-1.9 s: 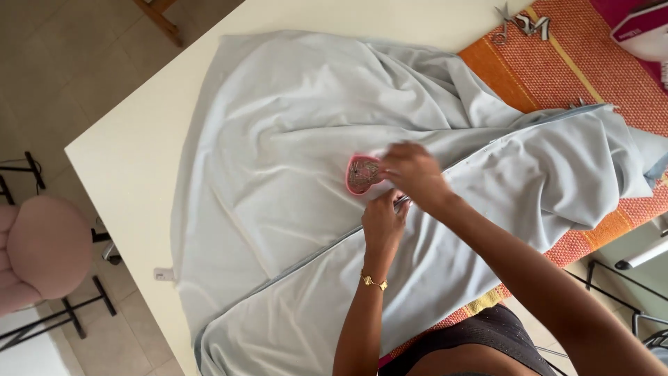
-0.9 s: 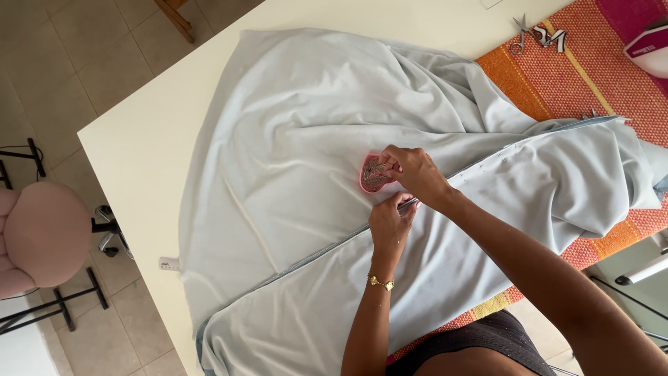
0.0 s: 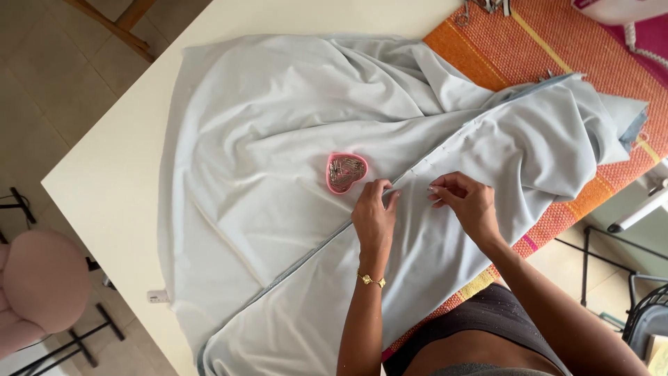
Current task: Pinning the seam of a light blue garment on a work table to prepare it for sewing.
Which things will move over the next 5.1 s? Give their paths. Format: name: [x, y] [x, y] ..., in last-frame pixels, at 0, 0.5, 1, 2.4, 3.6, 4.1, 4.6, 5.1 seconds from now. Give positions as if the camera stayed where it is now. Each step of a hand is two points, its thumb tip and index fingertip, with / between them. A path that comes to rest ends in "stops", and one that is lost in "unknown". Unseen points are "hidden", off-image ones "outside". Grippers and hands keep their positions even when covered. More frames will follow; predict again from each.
metal sewing pin: [429, 189] [436, 193] [405, 188] [404, 187] hidden hidden hidden hidden
metal sewing pin: hidden hidden hidden hidden hidden hidden [382, 160] [431, 213]
left hand: [399, 194]/[391, 189] [398, 192]/[388, 193] [399, 186]/[395, 182] [403, 188]/[404, 185] [382, 198]/[380, 192] [379, 210]/[377, 197] [380, 207]/[373, 195] [382, 210]/[372, 206]
right hand: [434, 191]/[433, 189] [441, 194]/[439, 191] [410, 193]/[409, 190] [403, 196]/[413, 174] [398, 177]/[402, 172] [364, 180]/[363, 170] [382, 164]/[385, 159] [437, 216]/[437, 212]

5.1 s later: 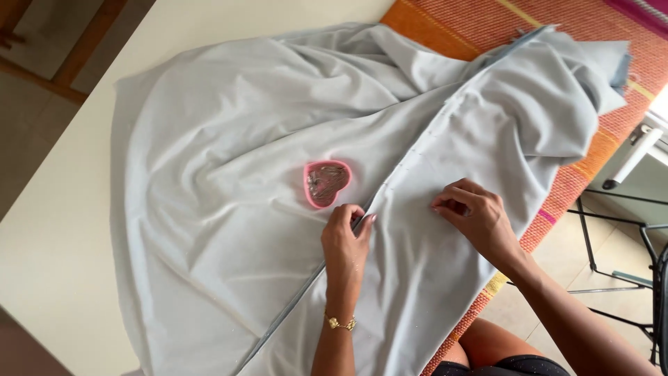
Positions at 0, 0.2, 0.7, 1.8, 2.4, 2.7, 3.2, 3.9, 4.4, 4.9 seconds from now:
light blue garment: [357, 205] [357, 204] [355, 204] [353, 204] [355, 204] [353, 204] [350, 209] [346, 219] [351, 221] [355, 223]
metal sewing pin: [430, 206] [433, 207] [431, 206] [380, 215] [371, 220] [370, 219] hidden hidden hidden hidden
left hand: [374, 215]/[362, 213] [372, 215]/[362, 215] [366, 211]/[358, 217] [359, 209]/[361, 208] [363, 212]/[365, 211] [358, 211]/[356, 206] [359, 230]/[353, 214] outside unknown
right hand: [438, 208]/[436, 203] [437, 211]/[436, 206] [435, 208]/[436, 204] [377, 222]/[383, 224] [375, 228]/[379, 226] [377, 222]/[376, 222] [371, 218]/[367, 193] [426, 163]/[418, 148] unknown

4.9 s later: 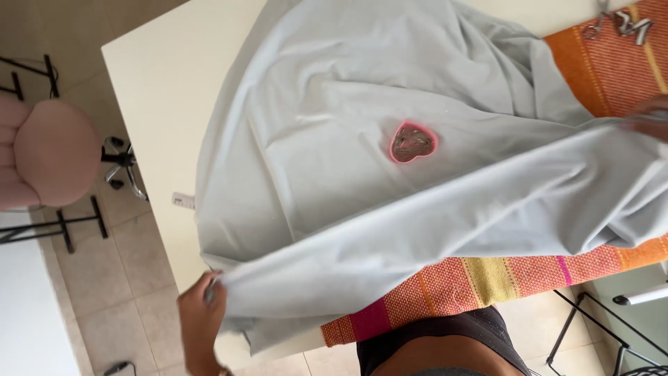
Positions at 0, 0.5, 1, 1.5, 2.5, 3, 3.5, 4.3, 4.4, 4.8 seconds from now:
light blue garment: [423, 183] [424, 170] [420, 171] [420, 170] [421, 170] [429, 170] stops
metal sewing pin: hidden hidden hidden hidden [416, 136] [511, 109] [500, 133] [485, 168] [475, 172] [465, 178]
left hand: [223, 286]/[231, 279] [410, 191]/[404, 171] [414, 188]/[404, 172] [412, 188]/[404, 170] [410, 186]/[403, 171] [394, 190]/[391, 176] [341, 250]/[333, 261] [433, 200]/[422, 193] [440, 195]/[428, 193] [447, 184]/[443, 187]
right hand: [594, 131]/[600, 128] [421, 139]/[427, 136] [411, 149]/[415, 141] [414, 145]/[415, 138] [423, 141]/[418, 130] [514, 115]/[512, 109] [548, 139]/[548, 139] [488, 167]/[489, 164] [480, 174]/[480, 170] [470, 184]/[469, 179]

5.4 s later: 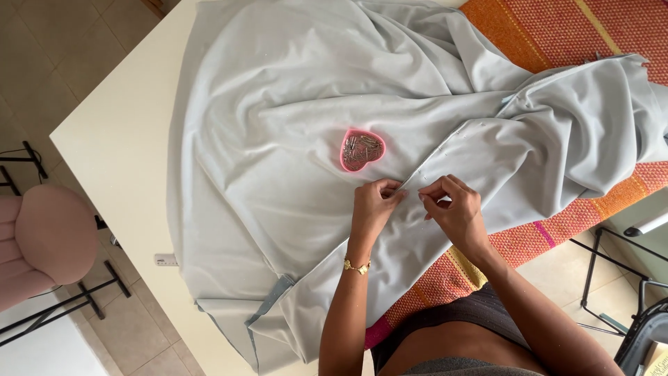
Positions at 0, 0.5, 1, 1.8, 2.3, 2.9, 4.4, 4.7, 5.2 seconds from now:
metal sewing pin: [419, 194] [411, 195] [407, 194] [404, 196] hidden hidden hidden hidden hidden
metal sewing pin: hidden hidden hidden hidden hidden hidden [387, 178] [392, 209] [388, 216]
left hand: [408, 195]/[406, 188] [403, 188]/[404, 189] [405, 189]/[403, 187] [396, 189]/[394, 183] [386, 205]/[381, 200] [377, 223]/[376, 219] [386, 208]/[380, 208] [386, 208]/[383, 207] [385, 214]/[382, 210]
right hand: [424, 199]/[421, 194] [416, 202]/[415, 197] [412, 201]/[415, 192] [408, 198]/[422, 199] [407, 163]/[414, 164] [365, 153]/[368, 147] [389, 175]/[389, 169] [397, 209]/[399, 194] [393, 216]/[393, 212]

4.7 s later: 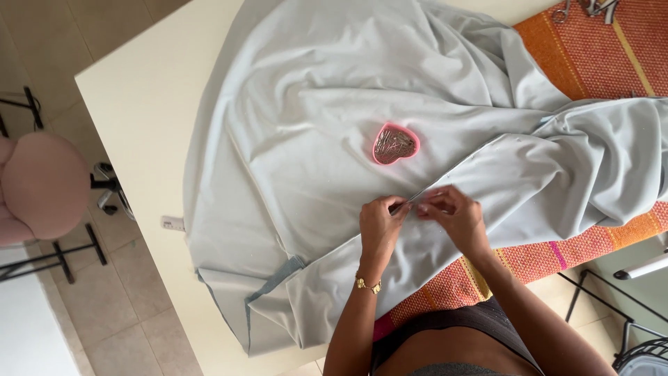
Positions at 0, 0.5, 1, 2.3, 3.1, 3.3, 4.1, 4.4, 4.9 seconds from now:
left hand: [412, 204]/[408, 203] [410, 211]/[406, 206] [405, 209]/[404, 207] [402, 209]/[396, 208] [400, 221]/[399, 206] [380, 244]/[376, 228] [298, 285]/[287, 290] [249, 283]/[236, 296] [383, 209]/[373, 191]
right hand: [422, 207]/[426, 193] [417, 213]/[417, 210] [416, 217]/[417, 214] [412, 222]/[422, 217] [410, 217]/[415, 196] [427, 223]/[431, 215] [464, 203]/[469, 195] [447, 191]/[452, 183] [440, 187]/[446, 177]

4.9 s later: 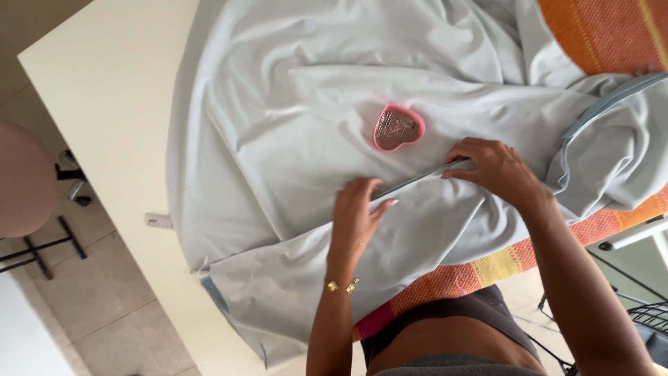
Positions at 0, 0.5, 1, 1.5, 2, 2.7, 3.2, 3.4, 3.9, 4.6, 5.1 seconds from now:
metal sewing pin: hidden hidden hidden hidden hidden [394, 128] [456, 129] [458, 132] [465, 130] [414, 191] [420, 192]
left hand: [386, 199]/[375, 180] [398, 191]/[395, 191] [394, 192]/[394, 187] [395, 192]/[395, 187] [398, 194]/[395, 188] [395, 190]/[395, 186] [410, 191]/[405, 186] [417, 189]/[410, 184] [414, 187]/[409, 182] [416, 184]/[412, 181] [417, 186]/[416, 181]
right hand: [446, 174]/[451, 162] [442, 169]/[444, 161] [387, 138]/[384, 127] [388, 136]/[384, 121] [394, 138]/[386, 126] [399, 134]/[401, 125] [460, 135]/[461, 127] [462, 136]/[464, 132] [466, 134]/[468, 133] [418, 198]/[419, 193] [420, 201]/[422, 197]

